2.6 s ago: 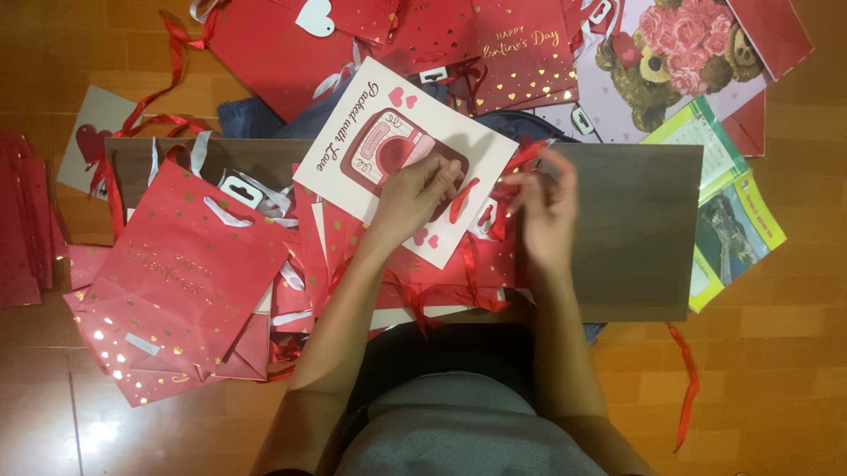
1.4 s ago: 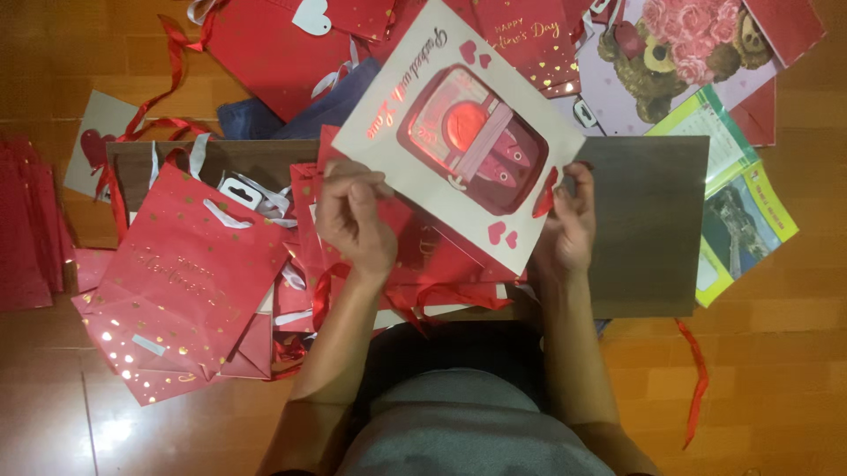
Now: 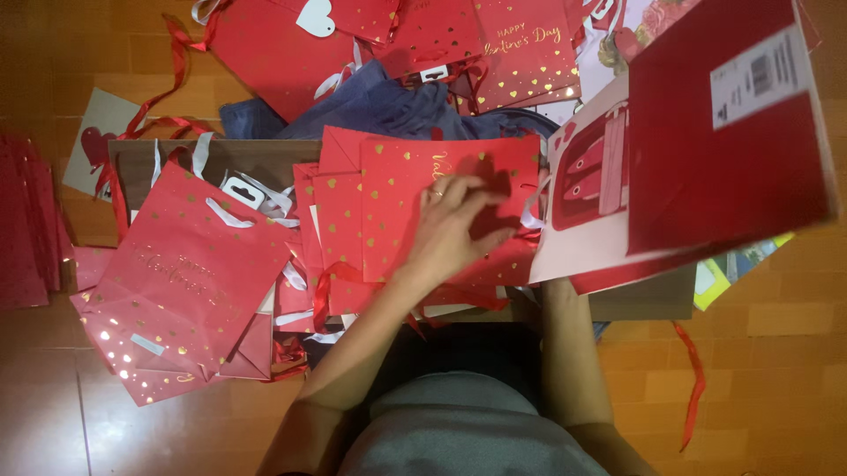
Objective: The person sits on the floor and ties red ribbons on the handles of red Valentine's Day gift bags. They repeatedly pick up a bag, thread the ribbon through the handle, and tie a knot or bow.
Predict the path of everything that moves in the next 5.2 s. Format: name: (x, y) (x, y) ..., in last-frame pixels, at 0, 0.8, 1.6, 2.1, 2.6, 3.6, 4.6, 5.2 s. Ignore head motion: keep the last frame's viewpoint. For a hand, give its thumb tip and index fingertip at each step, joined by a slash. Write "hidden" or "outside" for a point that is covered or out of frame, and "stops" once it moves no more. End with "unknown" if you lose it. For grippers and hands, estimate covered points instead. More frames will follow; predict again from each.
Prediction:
white 'Packed with Love' gift bag: (662, 165) (680, 259) (603, 221) (560, 181) (571, 180) (597, 182) (608, 173) (608, 173)
red Valentine's gift bag with gold hearts: (447, 212) (456, 207) (405, 191) (403, 192) stops
left hand: (510, 235)/(497, 200) (529, 256)/(524, 214) (464, 206)/(455, 178) (461, 208)/(454, 181) (462, 207)/(453, 179) (463, 208)/(453, 180) (453, 194)/(444, 182) (452, 193)/(439, 174)
right hand: (556, 195)/(552, 168) (577, 203)/(573, 192) (659, 224)/(656, 226) (590, 195)/(591, 185) (523, 198)/(521, 185) (502, 186)/(509, 172) (475, 189)/(479, 165) (549, 154)/(545, 140)

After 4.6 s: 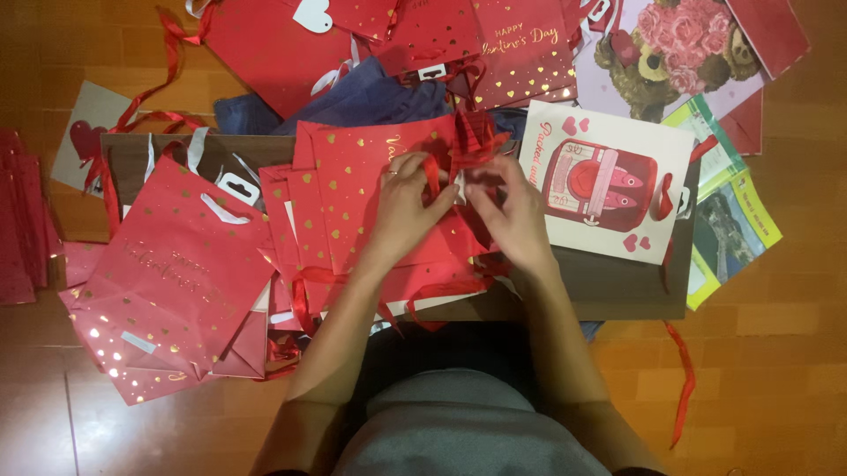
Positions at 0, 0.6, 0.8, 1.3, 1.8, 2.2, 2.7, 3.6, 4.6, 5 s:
red Valentine's gift bag with gold hearts: (400, 196) (404, 198) (410, 196) (479, 175) (570, 165) stops
red satin ribbon: (442, 288) (442, 288) (442, 288) (442, 288) (442, 288) (432, 298) (420, 308) (436, 315) (453, 318) (453, 321)
left hand: (452, 193)/(443, 182) (451, 192)/(439, 173) (457, 188)/(449, 171) (451, 197)/(454, 186) (470, 192)/(472, 177) stops
right hand: (475, 188)/(479, 164) (549, 154)/(545, 139) (500, 188)/(534, 130) (587, 182)/(619, 134) (503, 252)/(497, 239) (465, 261)/(464, 255) (434, 320)/(412, 305) (450, 328)/(442, 324) (480, 329)/(460, 319) (481, 334)/(467, 330)

